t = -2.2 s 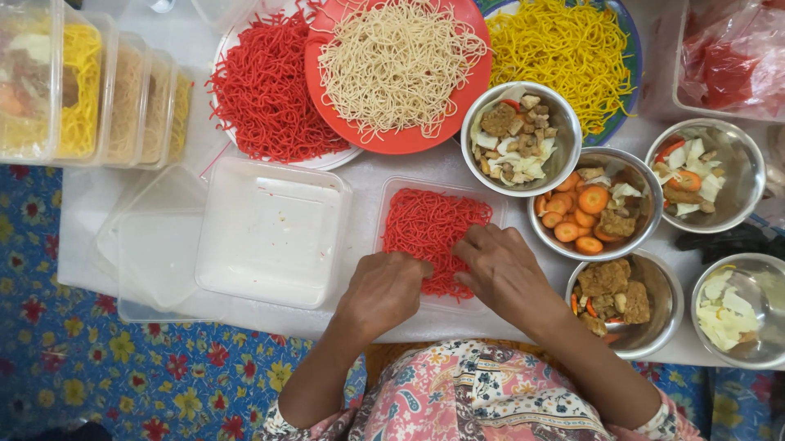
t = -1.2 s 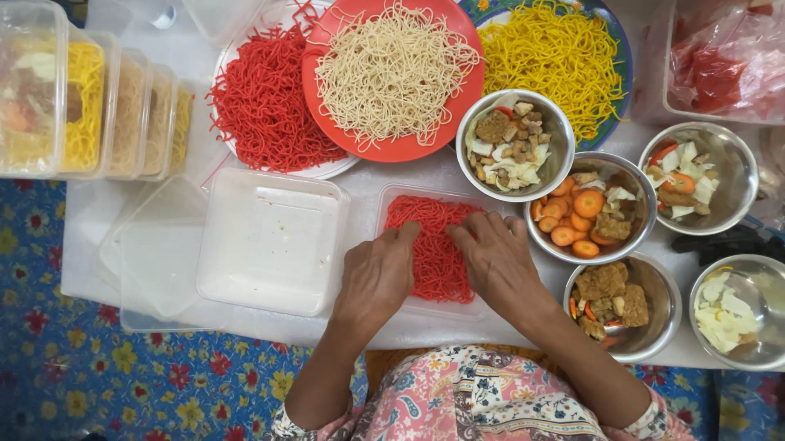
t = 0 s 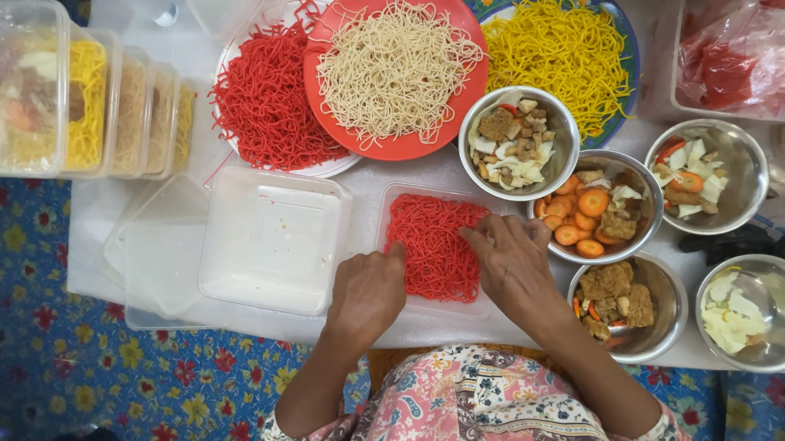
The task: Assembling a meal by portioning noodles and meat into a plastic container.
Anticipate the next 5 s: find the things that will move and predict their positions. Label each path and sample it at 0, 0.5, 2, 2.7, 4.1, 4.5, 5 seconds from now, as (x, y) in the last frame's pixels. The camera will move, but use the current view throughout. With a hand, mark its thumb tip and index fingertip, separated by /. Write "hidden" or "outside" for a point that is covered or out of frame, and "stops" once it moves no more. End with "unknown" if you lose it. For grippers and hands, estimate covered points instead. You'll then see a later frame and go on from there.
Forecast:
left hand: (387, 272)/(394, 258) (398, 265)/(421, 239) (410, 285)/(425, 292) (392, 274)/(407, 273) (397, 275)/(405, 267) (408, 270)/(409, 270) (436, 267)/(437, 254)
right hand: (489, 252)/(466, 238) (489, 258)/(462, 245) (485, 276)/(463, 273) (489, 267)/(468, 260) (487, 272)/(462, 256) (479, 277)/(465, 268) (473, 267)/(462, 252)

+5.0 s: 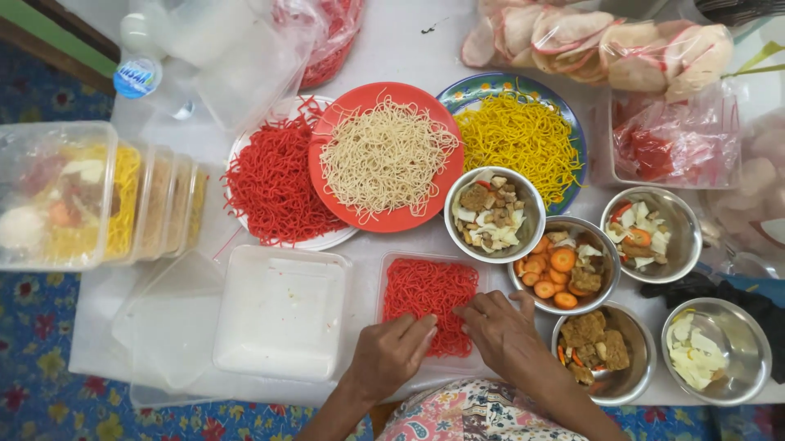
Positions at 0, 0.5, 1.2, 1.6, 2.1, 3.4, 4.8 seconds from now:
brown fried meat chunk: (473, 197) (473, 197) (473, 197) (473, 197) (473, 197) hidden (464, 284)
left hand: (434, 330)/(435, 318) (430, 311)/(431, 299) (439, 316)/(442, 306) (443, 314)/(447, 306) (433, 289)/(433, 276) (424, 268)/(423, 262) (463, 293)/(458, 286)
right hand: (466, 326)/(455, 312) (466, 315)/(453, 302) (485, 332)/(471, 317) (480, 328)/(471, 311) (492, 319)/(491, 307) (483, 219)/(487, 199) (492, 291)/(495, 286)

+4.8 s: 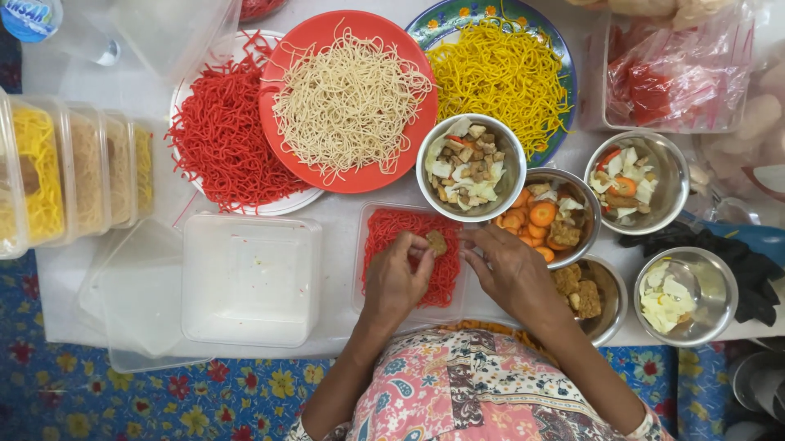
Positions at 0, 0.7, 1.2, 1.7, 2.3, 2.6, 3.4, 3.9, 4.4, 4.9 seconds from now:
left hand: (432, 253)/(428, 246) (431, 258)/(427, 235) (435, 232)/(431, 215) (478, 171)/(469, 170) (454, 178)/(451, 170) (414, 230)/(412, 224) (412, 243)/(410, 244) (397, 249)/(395, 243) (405, 264)/(404, 256) (426, 236)/(422, 228)
right hand: (461, 252)/(464, 248) (445, 251)/(450, 250) (501, 199)/(504, 189) (495, 172)/(501, 163) (488, 167)/(494, 162) (485, 169)/(491, 162) (479, 198)/(485, 191) (416, 258)/(423, 257) (443, 264)/(446, 260) (496, 221)/(497, 212)

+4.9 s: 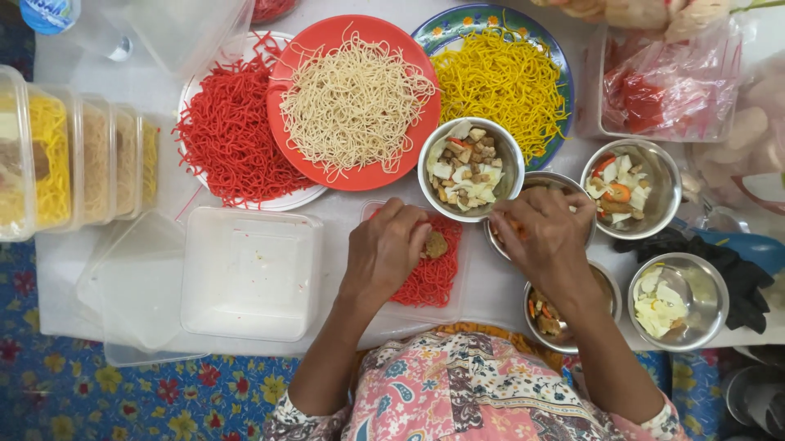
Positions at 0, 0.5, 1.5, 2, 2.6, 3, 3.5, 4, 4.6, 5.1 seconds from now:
left hand: (427, 230)/(423, 222) (460, 184)/(463, 179) (404, 250)/(407, 244) (411, 242)/(412, 236) (477, 181)/(470, 177) (437, 216)/(438, 206) (401, 261)/(404, 256) (397, 258)/(399, 254) (402, 259)/(403, 256) (443, 199)/(441, 196)
right hand: (495, 216)/(497, 208) (496, 186)/(493, 179) (492, 187)/(490, 180) (494, 185)/(497, 179) (501, 186)/(502, 180) (504, 192)/(504, 184) (430, 271)/(432, 268) (410, 264)/(416, 265) (433, 274)/(435, 270) (509, 203)/(510, 194)

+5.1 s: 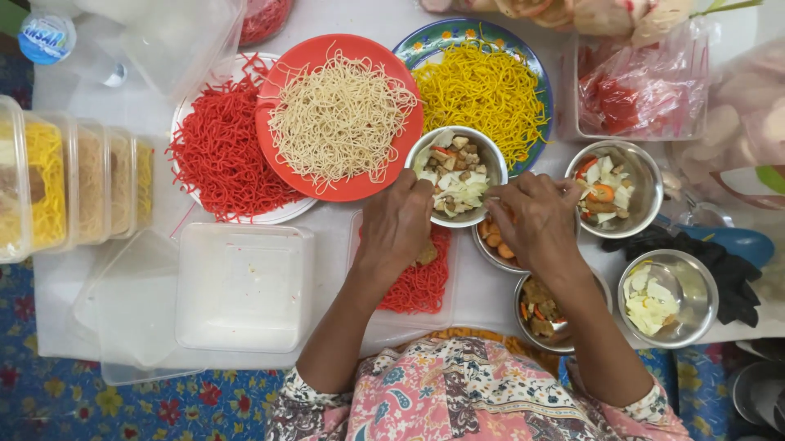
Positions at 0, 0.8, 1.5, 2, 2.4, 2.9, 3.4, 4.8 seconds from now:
left hand: (425, 205)/(423, 201) (440, 189)/(434, 185) (388, 253)/(390, 252) (377, 251)/(377, 259) (368, 256)/(370, 258) (372, 260)/(375, 261) (383, 256)/(385, 255) (424, 222)/(426, 220)
right hand: (489, 206)/(490, 196) (462, 178)/(475, 170) (465, 173)/(473, 172) (430, 236)/(431, 228) (392, 253)/(391, 246) (392, 254)/(392, 250) (402, 264)/(405, 262) (465, 236)/(461, 228)

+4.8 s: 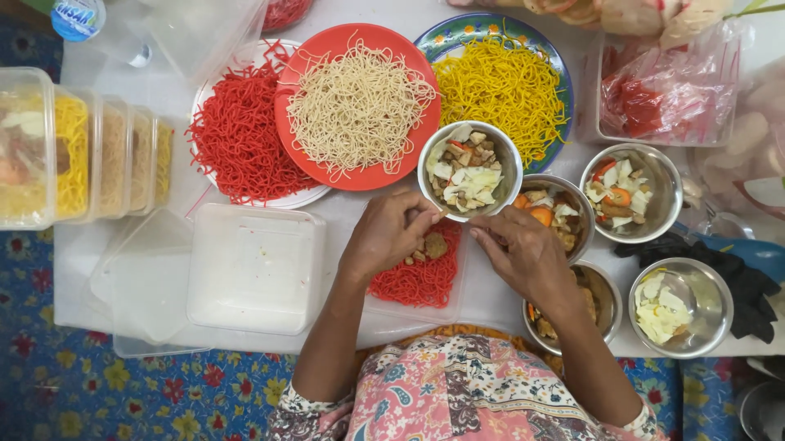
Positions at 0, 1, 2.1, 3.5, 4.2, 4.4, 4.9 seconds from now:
pale meat sliver: hidden hidden (429, 211) (395, 250) hidden hidden hidden
left hand: (434, 217)/(436, 215) (399, 261)/(397, 261) (411, 230)/(406, 205) (385, 255)/(386, 253) (393, 242)/(392, 240) stops
right hand: (474, 232)/(471, 224) (484, 220)/(483, 214) (442, 215)/(439, 211) (475, 223)/(471, 213) (472, 200)/(474, 186) (475, 200)/(480, 191) (483, 198)/(488, 193)

